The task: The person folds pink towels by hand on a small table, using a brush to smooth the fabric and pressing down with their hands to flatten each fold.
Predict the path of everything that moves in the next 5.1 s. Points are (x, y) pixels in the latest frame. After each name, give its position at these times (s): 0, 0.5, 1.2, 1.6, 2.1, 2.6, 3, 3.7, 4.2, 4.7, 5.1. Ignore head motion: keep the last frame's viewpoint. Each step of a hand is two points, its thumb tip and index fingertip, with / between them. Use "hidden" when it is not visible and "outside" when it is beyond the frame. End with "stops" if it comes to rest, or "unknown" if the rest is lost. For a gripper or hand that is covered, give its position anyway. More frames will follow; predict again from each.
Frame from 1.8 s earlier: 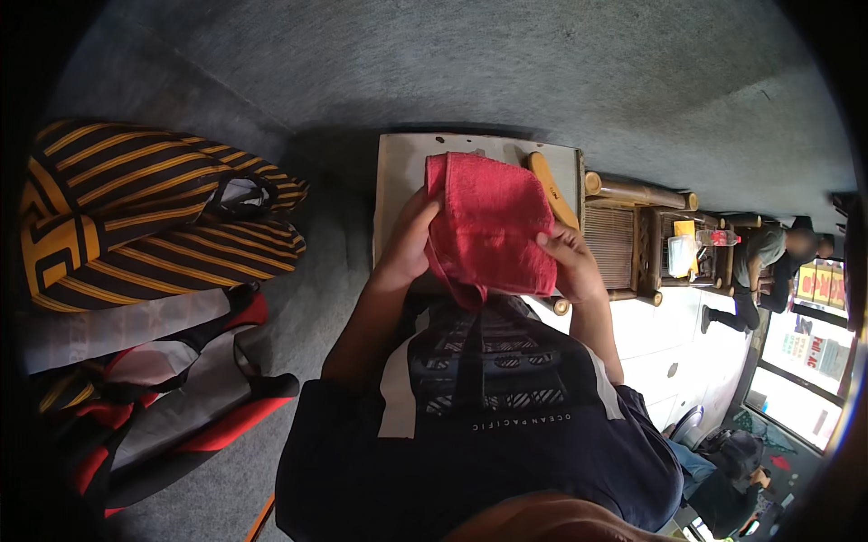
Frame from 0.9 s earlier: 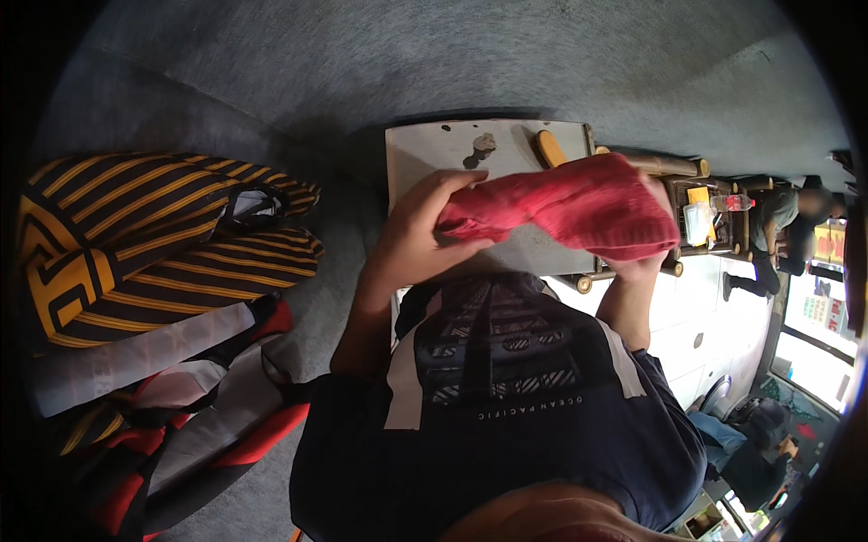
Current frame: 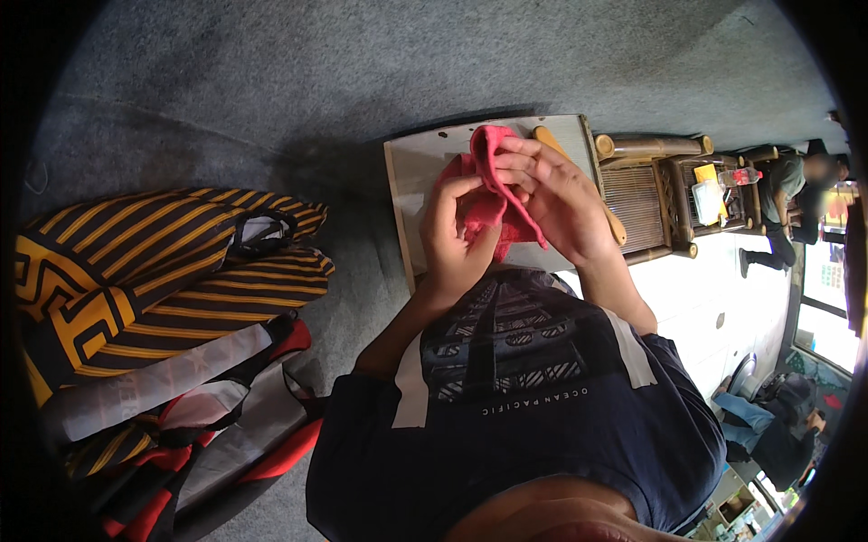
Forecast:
pink towel: (491, 196) (490, 198) (508, 164) (506, 159) (512, 151) (517, 158) (515, 161) (493, 222) (473, 265) (390, 237) (399, 184)
wooden brush: (562, 157) (562, 157) (562, 157) (562, 157) (562, 157) (562, 157) (562, 157) (562, 157) (562, 157) (574, 170) (588, 192)
left hand: (491, 209)/(479, 179) (466, 191)/(470, 187) (502, 181)/(500, 170) (515, 194)/(519, 175) (508, 194)/(517, 164) (510, 189)/(522, 168) (503, 182)/(505, 159) (99, 366)/(91, 341) (145, 364)/(140, 349) (76, 297)/(67, 267) (83, 142)/(92, 111)
right hand: (536, 165)/(507, 146) (496, 232)/(516, 186) (521, 193)/(528, 152) (539, 189)/(541, 156) (524, 202)/(535, 180) (527, 199)/(536, 177) (541, 197)/(532, 166) (701, 167)/(694, 151) (674, 257)/(673, 238) (574, 208)/(593, 180) (585, 227)/(592, 221)

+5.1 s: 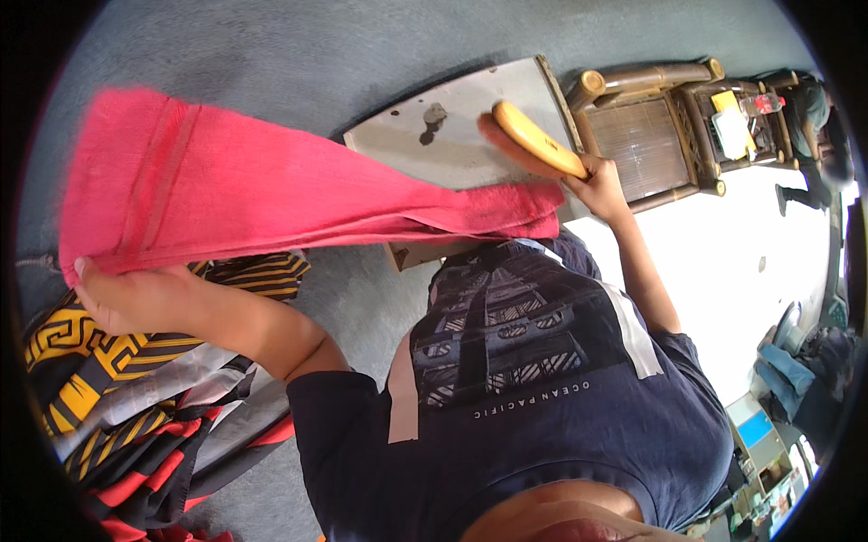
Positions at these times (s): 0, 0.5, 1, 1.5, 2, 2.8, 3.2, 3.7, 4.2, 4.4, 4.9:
pink towel: (305, 192) (370, 225) (368, 227) (380, 236) (423, 223) (494, 180) (494, 180) (490, 193) (488, 187) (490, 187) (489, 209)
wooden brush: (540, 142) (541, 233) (509, 262) (543, 195) (636, 99) (616, 77) (528, 78) (568, 115) (579, 136) (596, 119) (600, 155)
left hand: (80, 258)/(79, 235) (175, 243)/(174, 232) (187, 265)/(184, 257) (194, 283)/(191, 272) (219, 300)/(222, 295) (389, 204)/(384, 183) (390, 206)/(384, 198) (387, 218)/(381, 206) (419, 215)/(410, 211) (389, 243)/(378, 238) (373, 308)/(372, 300)
right hand: (566, 178)/(574, 170) (570, 240)/(561, 217) (549, 245)/(534, 225) (568, 202)/(563, 188) (630, 157)/(624, 157) (610, 121)/(614, 114) (566, 104)/(560, 83) (624, 151)/(619, 133) (634, 178)/(628, 162) (650, 170)/(644, 158) (652, 204)/(650, 193)

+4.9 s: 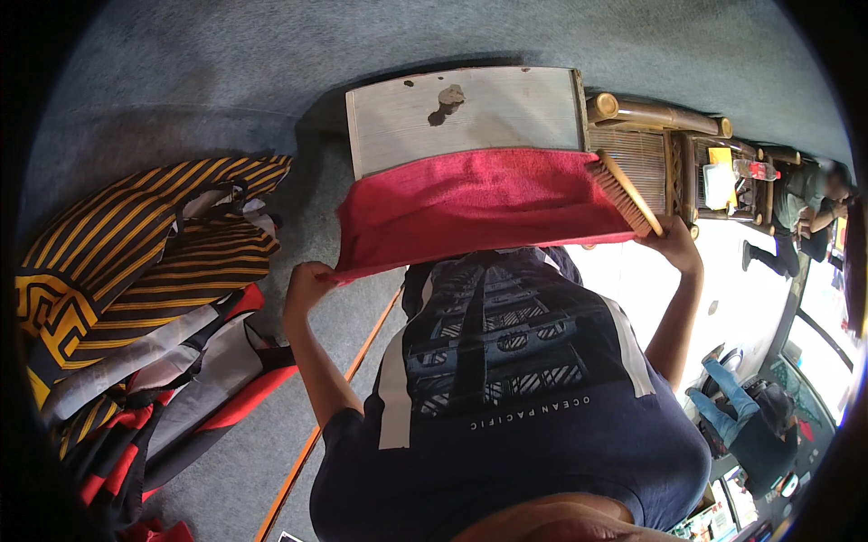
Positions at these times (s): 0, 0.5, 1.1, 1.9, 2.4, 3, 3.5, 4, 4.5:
pink towel: (477, 203) (475, 193) (476, 186) (473, 137) (471, 120) stops
wooden brush: (627, 195) (624, 127) (600, 115) (646, 111) (646, 157) (608, 138) (596, 137) (594, 137) (604, 132)
left hand: (334, 282)/(334, 273) (321, 204)/(324, 203) (353, 185)/(351, 168) (272, 171)/(269, 159) (345, 208)/(337, 190) (347, 175)/(339, 158) (344, 175)/(346, 156) (341, 175)/(340, 160) (321, 171)/(319, 163)
right hand: (638, 237)/(638, 226) (622, 168)/(617, 161) (592, 165)/(588, 150) (659, 148)/(663, 130) (626, 186)/(626, 179) (588, 150)/(587, 159) (582, 153)/(581, 161) (587, 145)/(588, 163) (587, 151)/(593, 160)

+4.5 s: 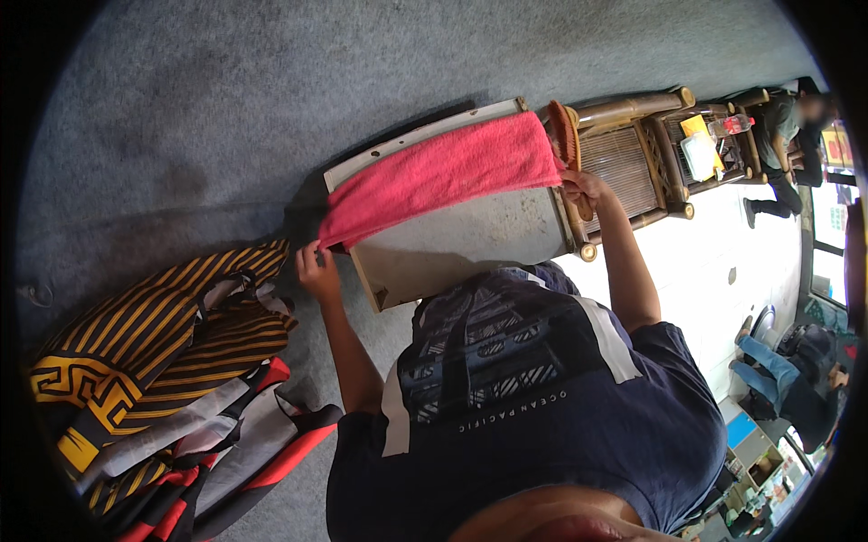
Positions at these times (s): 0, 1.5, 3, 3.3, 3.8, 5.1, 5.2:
pink towel: (445, 171) (453, 195) stops
wooden brush: (568, 146) (446, 187) (514, 176) (449, 204) (516, 166) (568, 188) (582, 171)
left hand: (320, 249)/(316, 242) (415, 215)/(396, 182) (362, 279)/(357, 255) (429, 225)/(413, 195) (423, 227)/(403, 195) (395, 231)/(382, 201) (395, 235)/(381, 205)
right hand: (557, 169)/(565, 176) (485, 227)/(480, 191) (546, 216)/(540, 187) (495, 243)/(472, 221) (539, 219)/(533, 193) (569, 208)/(573, 190) (581, 199)/(586, 180)

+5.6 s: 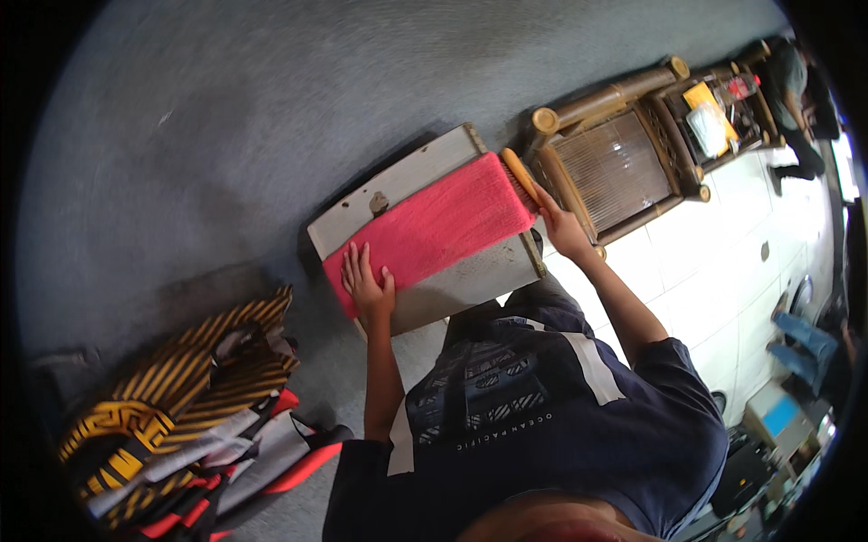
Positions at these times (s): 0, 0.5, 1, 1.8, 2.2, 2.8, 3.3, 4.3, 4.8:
pink towel: (431, 228) (431, 228) (431, 228) (431, 228) (431, 228) (431, 228) (451, 220) (421, 238) (393, 250)
wooden brush: (521, 179) (429, 207) (505, 155) (435, 201) (514, 185) (483, 210) (554, 175) (535, 172) (532, 170)
left hand: (384, 269)/(365, 244) (396, 264)/(372, 243) (398, 265)/(367, 244) (384, 254)/(356, 231) (382, 255)/(355, 232) (378, 256)/(355, 234) (361, 296)/(377, 296) (325, 305)/(327, 287) (308, 297)/(302, 284)
right hand: (544, 212)/(540, 186) (483, 249)/(462, 216) (530, 199)/(522, 166) (465, 254)/(457, 234) (531, 242)/(526, 220) (514, 258)/(503, 235) (553, 230)/(562, 204) (541, 225)/(554, 200) (538, 228)/(554, 201)

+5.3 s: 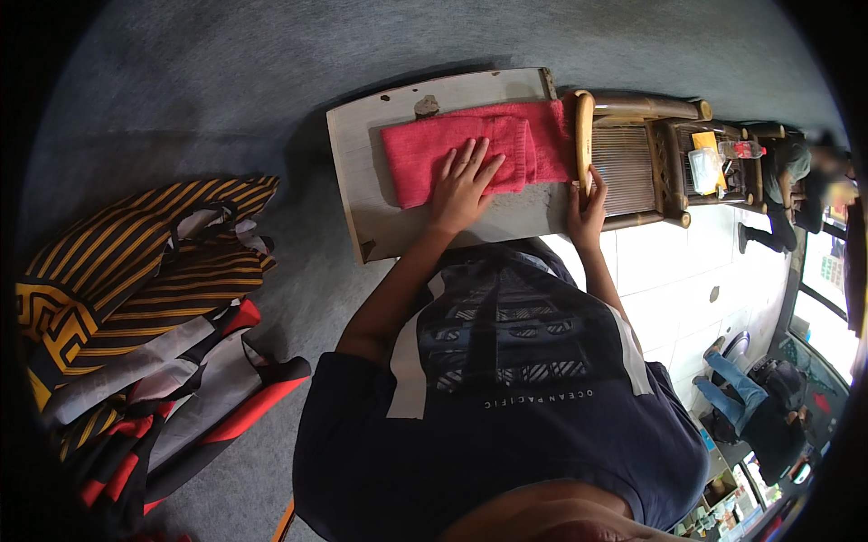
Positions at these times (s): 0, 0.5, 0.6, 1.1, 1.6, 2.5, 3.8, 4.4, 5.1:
wooden brush: (583, 137) (610, 133) (609, 133) (591, 133) (597, 133) (590, 129) (583, 122) (456, 150) (485, 92)
left hand: (490, 193)/(505, 156) (476, 154)/(470, 125) (499, 175)/(501, 144) (514, 178)/(517, 150) (504, 149)/(511, 135) (505, 163)/(510, 144) (500, 192)/(522, 167) (458, 194)/(445, 156) (410, 188)/(411, 155)
right hand: (574, 187)/(591, 169) (594, 182)/(613, 164) (596, 183)/(614, 165) (582, 186)/(600, 164) (591, 185)/(607, 163) (587, 182)/(601, 158) (584, 178)/(598, 154) (499, 202)/(497, 159) (538, 136)/(533, 99)

